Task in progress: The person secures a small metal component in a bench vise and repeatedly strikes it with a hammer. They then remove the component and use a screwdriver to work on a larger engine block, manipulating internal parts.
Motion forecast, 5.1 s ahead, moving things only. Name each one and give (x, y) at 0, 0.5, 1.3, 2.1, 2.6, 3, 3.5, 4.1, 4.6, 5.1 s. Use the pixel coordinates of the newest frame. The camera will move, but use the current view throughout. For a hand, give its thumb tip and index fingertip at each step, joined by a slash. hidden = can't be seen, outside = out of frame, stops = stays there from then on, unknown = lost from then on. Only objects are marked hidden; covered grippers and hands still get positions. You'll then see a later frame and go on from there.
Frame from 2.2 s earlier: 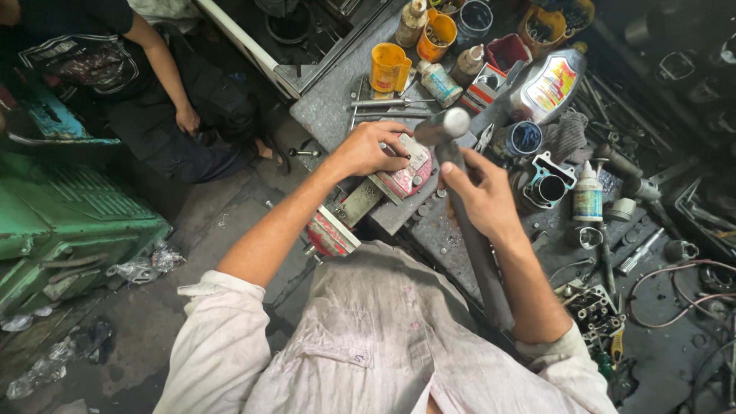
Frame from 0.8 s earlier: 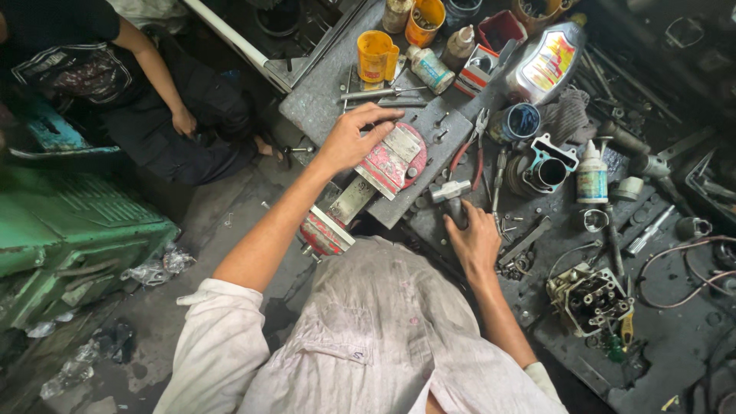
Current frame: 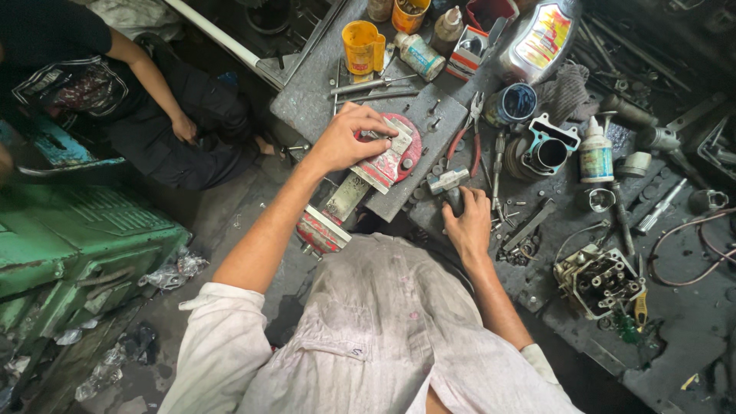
steel hammer with dark handle: (455, 202) (455, 202) (455, 201) (457, 201) (457, 201) (458, 199) (439, 183) hidden hidden hidden

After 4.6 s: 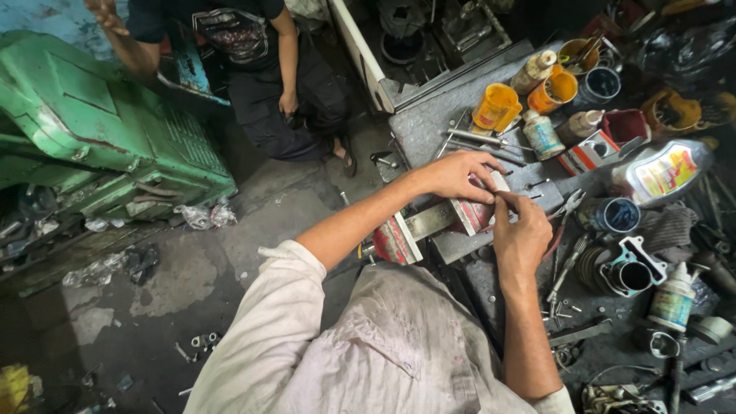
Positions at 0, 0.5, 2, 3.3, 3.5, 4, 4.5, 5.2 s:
steel hammer with dark handle: hidden hidden (518, 283) (528, 275) (540, 269) (543, 270) (543, 273) (529, 279)
right hand: (500, 199)/(503, 194) (499, 202)/(503, 198) (505, 285)/(527, 288) (514, 232)/(520, 223) (529, 229)/(533, 222) (533, 231)/(539, 220) (535, 232)/(542, 220) (517, 230)/(523, 221)

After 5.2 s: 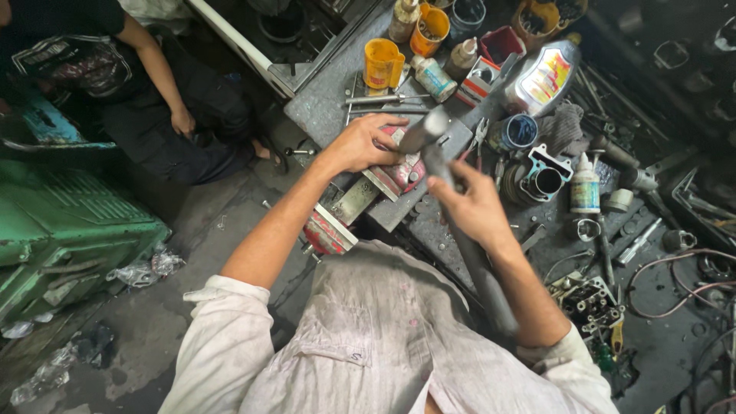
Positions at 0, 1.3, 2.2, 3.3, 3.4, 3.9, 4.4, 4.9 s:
right hand: (432, 178)/(436, 167) (445, 178)/(454, 160) (447, 181)/(454, 160) (442, 184)/(449, 164) (438, 186)/(445, 166) (446, 182)/(454, 160) (445, 182)/(453, 159) (440, 184)/(448, 161)

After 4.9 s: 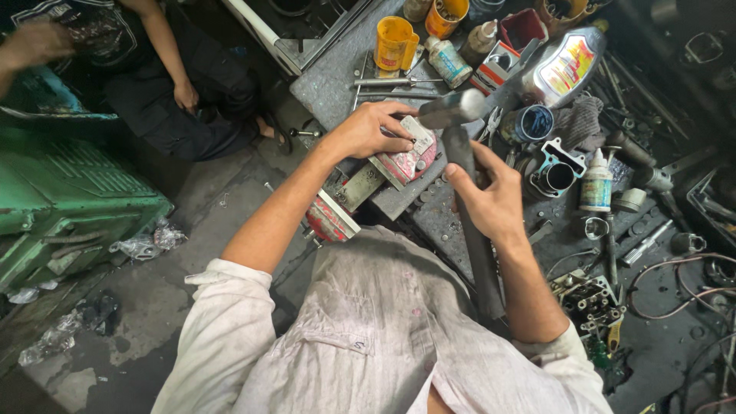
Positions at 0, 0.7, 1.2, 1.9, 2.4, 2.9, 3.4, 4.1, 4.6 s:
steel hammer with dark handle: (469, 204) (467, 211) (469, 212) (472, 215) (469, 223) (466, 257) stops
small dark metal component: (413, 140) (412, 141) (413, 140) (413, 140) (392, 177) (435, 203) (445, 230) hidden hidden
left hand: (407, 150)/(411, 139) (406, 151)/(410, 138) (406, 150)/(409, 139) (407, 149)/(410, 138) (386, 184)/(400, 174) (432, 209)/(436, 199) (442, 240)/(435, 231) (418, 236)/(418, 226) (424, 253)/(424, 246)
right hand: (447, 171)/(457, 148) (443, 175)/(453, 152) (448, 175)/(461, 151) (455, 179)/(463, 159) (459, 231)/(476, 214) (464, 213)/(472, 201) (448, 242)/(452, 221) (462, 216)/(455, 202) (472, 137)/(463, 124)

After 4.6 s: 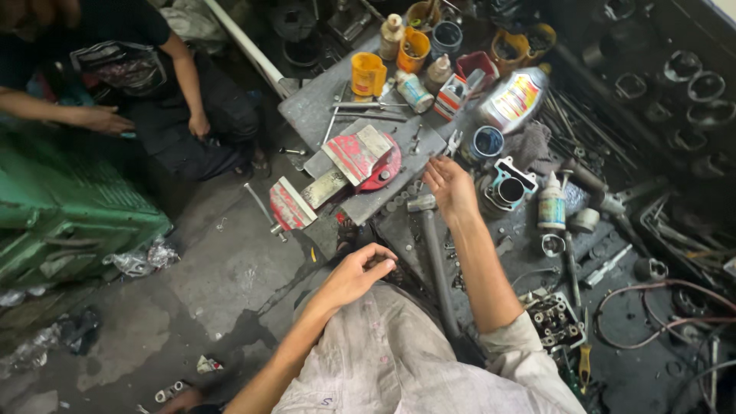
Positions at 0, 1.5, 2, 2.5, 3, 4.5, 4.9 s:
left hand: (391, 266)/(393, 261) (363, 273)/(376, 272) (350, 301)/(365, 306) (359, 279)/(367, 255) (426, 290)/(434, 267) (531, 346)/(517, 287) (531, 296)/(526, 267)
right hand: (442, 164)/(437, 155) (583, 336)/(562, 289) (452, 320)/(478, 322) (379, 294)/(388, 283) (434, 371)/(430, 359) (564, 359)/(540, 344) (582, 332)/(548, 309)

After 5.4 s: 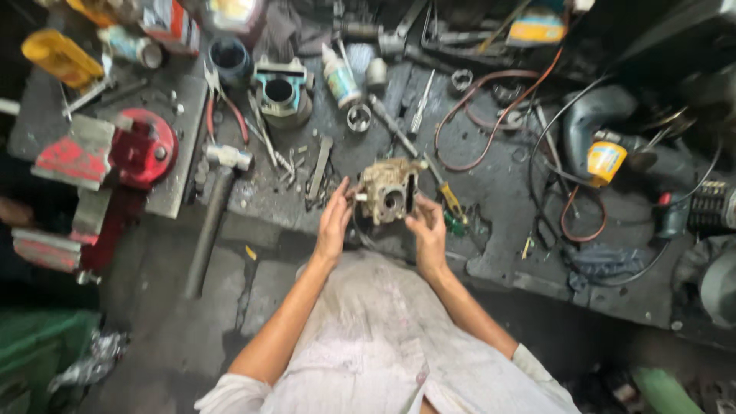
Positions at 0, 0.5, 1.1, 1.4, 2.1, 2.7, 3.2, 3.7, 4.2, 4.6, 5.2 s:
engine block (cylinder head): (388, 191) (365, 183) (381, 182) (385, 185) (387, 185) (386, 183) (378, 181) (376, 177) (382, 179) stops
yellow-handled flat-blade tool: (449, 195) (442, 186) (444, 190) (415, 205) (407, 206) (409, 195) (418, 195) (413, 198) (403, 203) (408, 199) (407, 192)
left hand: (340, 197)/(345, 179) (353, 175)/(341, 162) (380, 173)/(372, 146) (374, 169)/(377, 149) (378, 169)/(385, 154) (378, 171)/(385, 155) (376, 164)/(370, 140) (382, 163)/(375, 140) (380, 167)/(373, 143) (379, 166)/(380, 151) (381, 155)/(384, 149)
right hand: (410, 219)/(419, 198) (436, 196)/(450, 182) (442, 194)/(440, 181) (413, 212)/(408, 199) (412, 215)/(405, 204) (415, 202)/(413, 191) (425, 198)/(415, 198) (409, 201)/(413, 191) (404, 202)/(410, 198) stops

